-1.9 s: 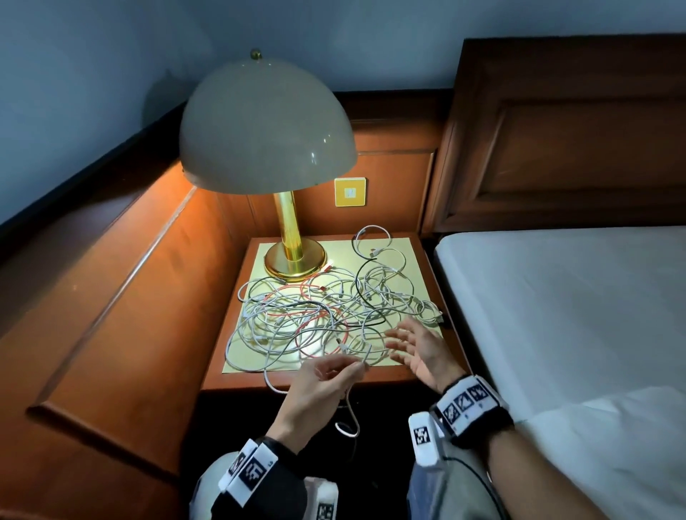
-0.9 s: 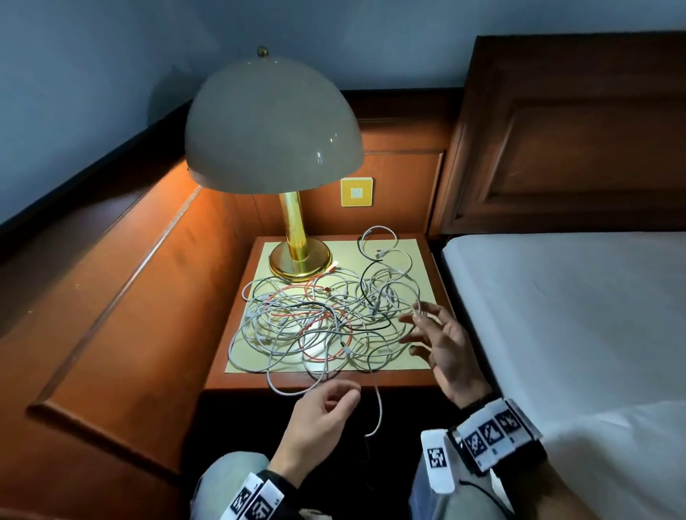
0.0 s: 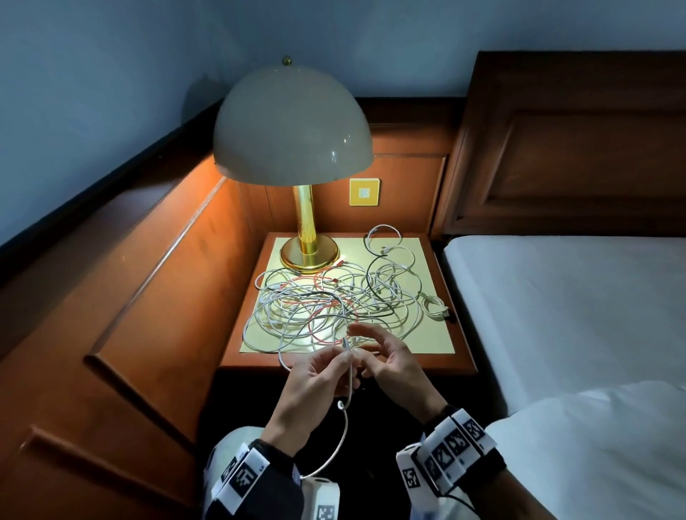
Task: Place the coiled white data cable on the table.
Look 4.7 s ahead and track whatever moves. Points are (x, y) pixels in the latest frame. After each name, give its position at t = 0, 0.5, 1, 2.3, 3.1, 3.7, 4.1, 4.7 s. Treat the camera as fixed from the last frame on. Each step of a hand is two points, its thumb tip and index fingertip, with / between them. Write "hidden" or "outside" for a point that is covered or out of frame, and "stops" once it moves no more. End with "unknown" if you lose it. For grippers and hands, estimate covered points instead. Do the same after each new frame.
white data cable: (349, 381) (343, 397) (381, 351) (366, 389) (365, 343) (368, 374) (387, 326) (382, 374)
left hand: (350, 354)/(357, 367) (325, 350)/(334, 360) (379, 377)/(383, 391) (362, 351)/(357, 371) (361, 340)/(361, 347) (358, 349)/(367, 357) (382, 377)/(388, 391) (370, 356)/(366, 360)
right hand: (355, 349)/(347, 327) (358, 371)/(348, 374) (377, 317)/(365, 308) (362, 371)/(350, 384) (373, 336)/(372, 355) (366, 352)/(347, 365) (377, 315)/(366, 314) (379, 357)/(369, 382)

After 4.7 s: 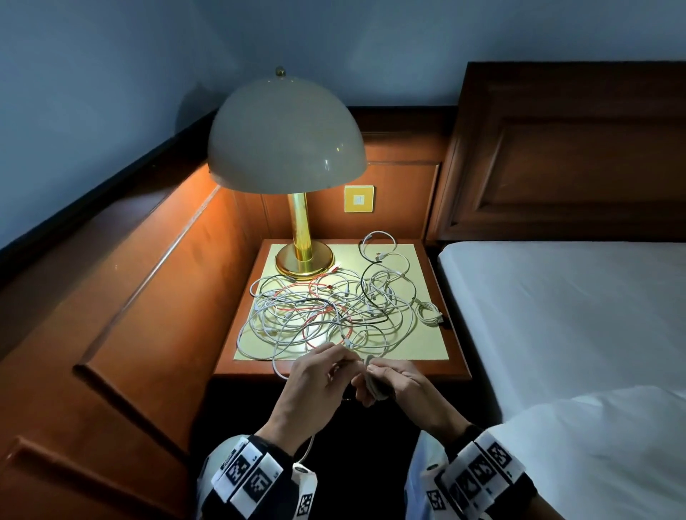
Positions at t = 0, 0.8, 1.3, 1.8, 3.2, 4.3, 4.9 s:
white data cable: (373, 381) (363, 385) (388, 308) (371, 383) (382, 317) (375, 391) (396, 324)
left hand: (362, 363)/(358, 366) (356, 366)/(362, 376) (366, 382)/(372, 382) (359, 358)/(359, 358) (365, 378)/(368, 387) (363, 351)/(363, 366) (374, 388)/(384, 390)
right hand: (370, 363)/(361, 389) (363, 360)/(339, 374) (378, 313)/(369, 314) (368, 357)/(350, 380) (366, 329)/(362, 333) (373, 364)/(349, 385) (393, 318)/(376, 317)

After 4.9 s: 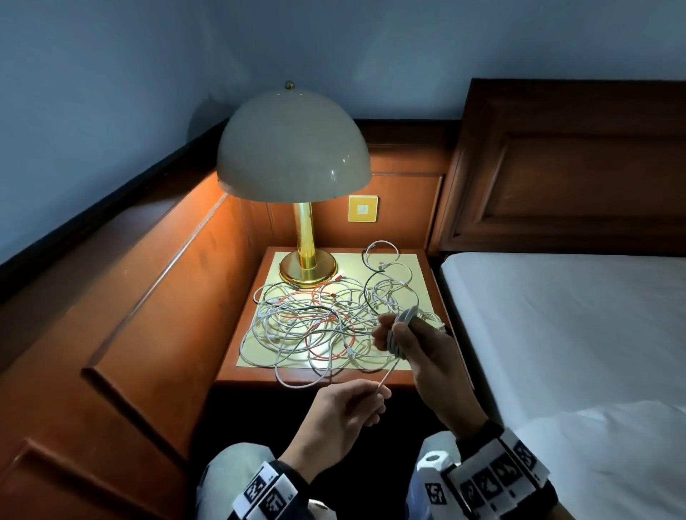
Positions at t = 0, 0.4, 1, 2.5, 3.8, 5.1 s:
white data cable: (400, 333) (389, 357) (382, 401) (365, 384) (355, 385) (353, 399)
left hand: (377, 397)/(387, 400) (363, 381)/(370, 381) (363, 386)/(373, 362) (354, 362)/(361, 349) (340, 369)/(347, 356) (344, 381)/(355, 371)
right hand: (397, 328)/(380, 326) (381, 360)/(387, 380) (373, 365)/(360, 391) (377, 359)/(376, 358) (375, 375)/(367, 362) (385, 369)/(388, 374)

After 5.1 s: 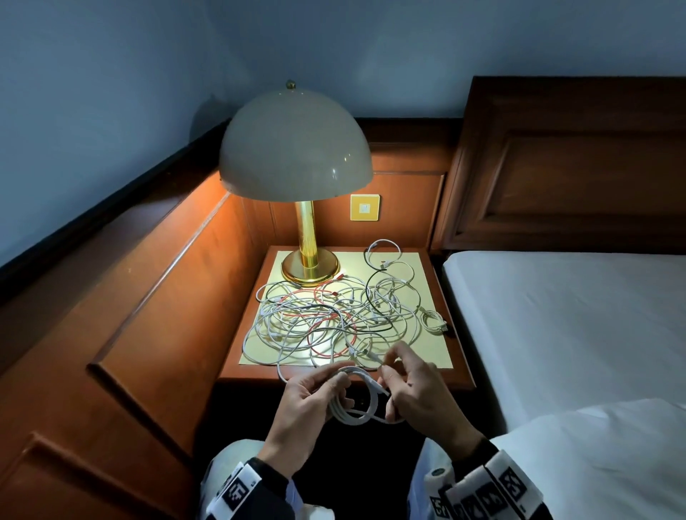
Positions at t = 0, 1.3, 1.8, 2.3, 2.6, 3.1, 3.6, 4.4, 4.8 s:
white data cable: (354, 396) (368, 390) (371, 392) (367, 391) (370, 392) (376, 385) (388, 392) (439, 336) (435, 313)
left hand: (345, 378)/(356, 367) (355, 391)/(355, 368) (346, 366)/(349, 355) (330, 360)/(337, 357) (347, 380)/(349, 375) (352, 380)/(350, 379) (359, 374)/(359, 375) (432, 357)/(428, 322) (431, 327)/(425, 306)
right hand: (386, 366)/(389, 371) (368, 369)/(361, 369) (374, 373)/(360, 357) (374, 378)/(364, 354) (383, 374)/(365, 354) (398, 366)/(378, 352) (410, 377)/(396, 368) (446, 354)/(444, 321) (442, 325)/(440, 302)

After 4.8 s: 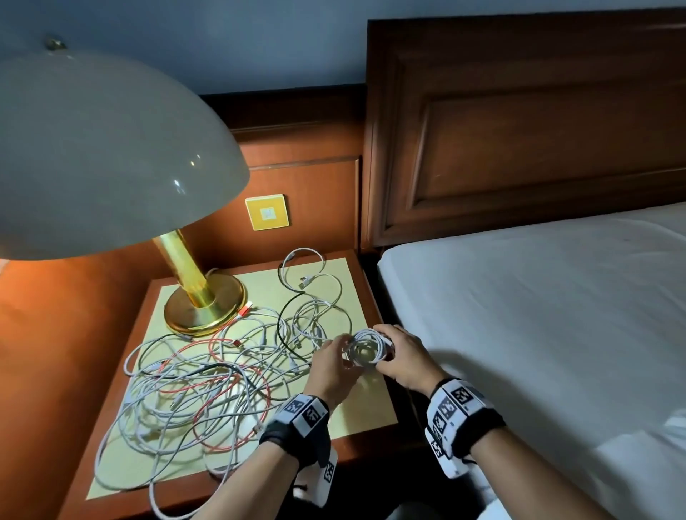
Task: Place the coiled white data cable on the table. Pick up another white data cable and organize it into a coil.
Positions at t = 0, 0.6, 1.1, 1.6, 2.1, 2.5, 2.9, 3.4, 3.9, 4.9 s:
white data cable: hidden hidden hidden hidden hidden (271, 436) (248, 427) (227, 431) (252, 445) outside
left hand: (365, 368)/(355, 340) (354, 374)/(342, 339) (329, 408)/(318, 376) (245, 451)/(235, 407) (220, 438)/(211, 396) (205, 431)/(204, 424) (183, 463)/(178, 461) (126, 472)/(125, 474) (108, 477)/(52, 443) (133, 436)/(132, 444)
right hand: (378, 363)/(373, 331) (380, 371)/(385, 327) (367, 386)/(371, 347) (291, 431)/(294, 386) (283, 421)/(281, 394) (287, 419)/(282, 406) (290, 404)/(289, 407) (293, 415)/(289, 415) (332, 423)/(307, 422) (313, 431)/(305, 431)

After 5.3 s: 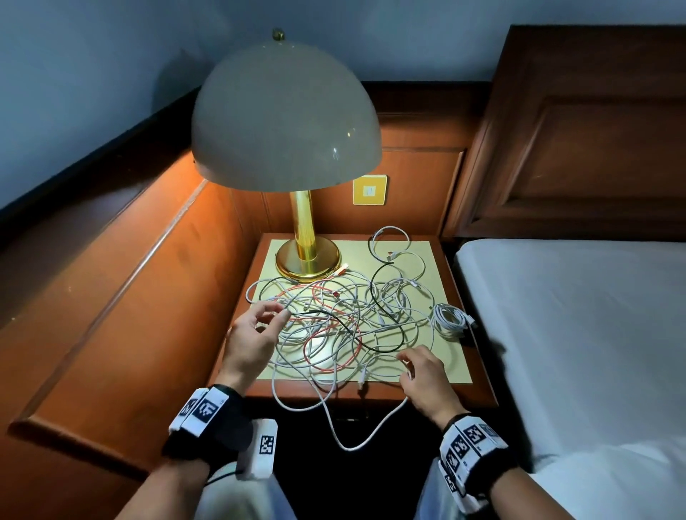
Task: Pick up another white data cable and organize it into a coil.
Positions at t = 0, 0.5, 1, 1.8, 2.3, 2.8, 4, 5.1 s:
white data cable: (345, 434) (350, 433) (357, 467) (374, 489) (364, 507) (379, 482) (373, 478) (395, 454)
left hand: (289, 310)/(287, 311) (298, 419)/(295, 426) (306, 442)/(271, 466) (368, 492)/(362, 514) (338, 484)/(346, 491) (346, 460)/(346, 458) (354, 431)/(359, 401) (379, 477)/(386, 498)
right hand: (408, 371)/(397, 358) (407, 348)/(400, 332) (407, 375)/(402, 373) (402, 440)/(396, 435) (384, 460)/(372, 453) (375, 443)/(369, 442) (366, 446)/(359, 469) (403, 415)/(390, 406)

